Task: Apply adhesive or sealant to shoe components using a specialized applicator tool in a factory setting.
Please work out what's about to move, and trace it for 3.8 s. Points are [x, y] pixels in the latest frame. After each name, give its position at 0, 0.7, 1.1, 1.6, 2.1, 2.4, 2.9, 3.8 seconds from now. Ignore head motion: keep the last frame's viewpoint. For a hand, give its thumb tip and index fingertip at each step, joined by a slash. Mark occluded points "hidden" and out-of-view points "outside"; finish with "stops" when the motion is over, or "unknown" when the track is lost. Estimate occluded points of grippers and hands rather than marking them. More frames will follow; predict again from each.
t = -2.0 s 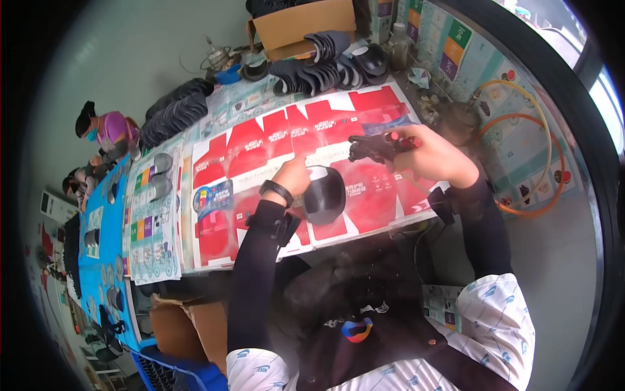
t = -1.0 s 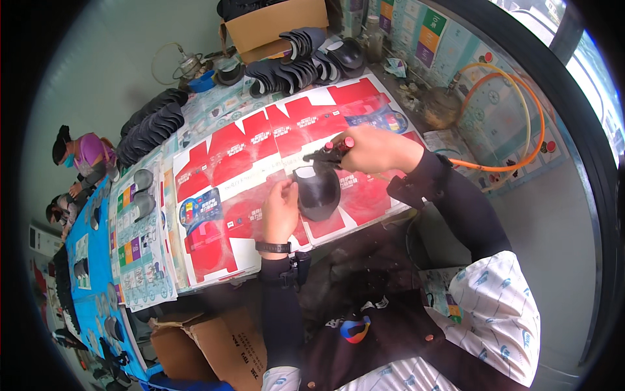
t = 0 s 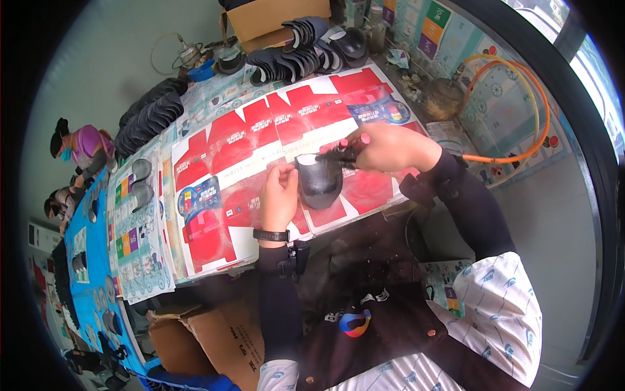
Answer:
spray gun with red knobs: [344, 153] [353, 164] [354, 158] [327, 145] [318, 144] [317, 143] [322, 164] [334, 171]
black shoe toe cap: [319, 180] [320, 178] [320, 177] [313, 182] [143, 203] stops
left hand: [294, 172]/[292, 171] [297, 170]/[293, 168] [306, 167]/[299, 164] [286, 175]/[279, 171] [255, 179]/[253, 175] [251, 179]/[249, 175] [269, 175]/[268, 178] [276, 174]/[277, 180]
right hand: [362, 161]/[361, 159] [366, 169]/[356, 164] [369, 159]/[365, 158] [345, 156]/[346, 156] [338, 156]/[344, 161] [336, 152]/[344, 157] [344, 175]/[345, 175] [351, 174]/[344, 171]

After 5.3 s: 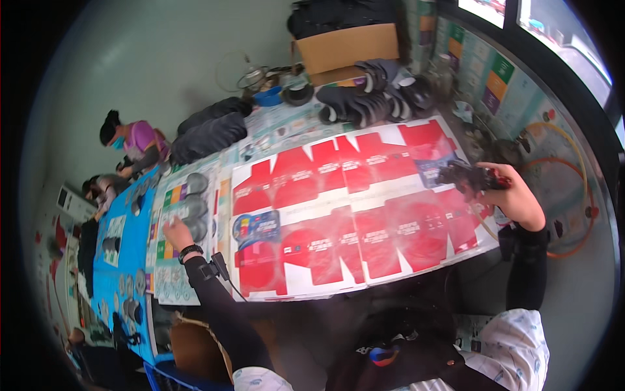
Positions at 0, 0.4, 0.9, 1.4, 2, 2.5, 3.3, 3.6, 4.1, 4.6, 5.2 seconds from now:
spray gun with red knobs: [473, 178] [498, 184] [528, 212] [517, 202] [517, 204] [509, 194] [397, 214] [348, 213] [350, 207] [357, 201] [369, 212]
black shoe toe cap: hidden hidden [360, 76] [368, 75] [363, 75] [261, 92] [326, 231] [333, 229] [338, 229] stops
left hand: [183, 212]/[177, 217] [309, 103]/[307, 94] [312, 98]/[310, 90] [363, 68]/[370, 63] [363, 71]/[364, 69] [267, 69]/[269, 56] [309, 223]/[290, 210] [309, 232]/[308, 228] [315, 233]/[313, 225] [318, 231]/[314, 223] [322, 231]/[318, 223]
right hand: [486, 200]/[472, 179] [505, 205]/[496, 182] [534, 238]/[527, 215] [527, 224]/[518, 201] [524, 226]/[517, 203] [517, 215]/[509, 186] [413, 231]/[400, 217] [368, 219]/[363, 215] [369, 214]/[360, 208] [377, 210]/[371, 203] [387, 214]/[383, 210]

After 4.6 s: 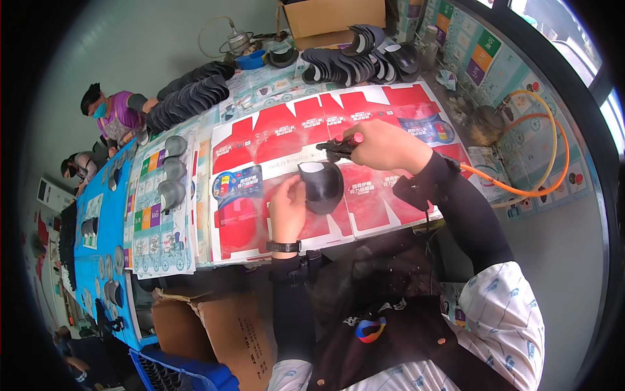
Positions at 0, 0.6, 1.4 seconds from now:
spray gun with red knobs: [341, 148] [353, 157] [347, 161]
right hand: [361, 155]/[354, 151] [370, 158]/[366, 156] [364, 176]/[357, 170]

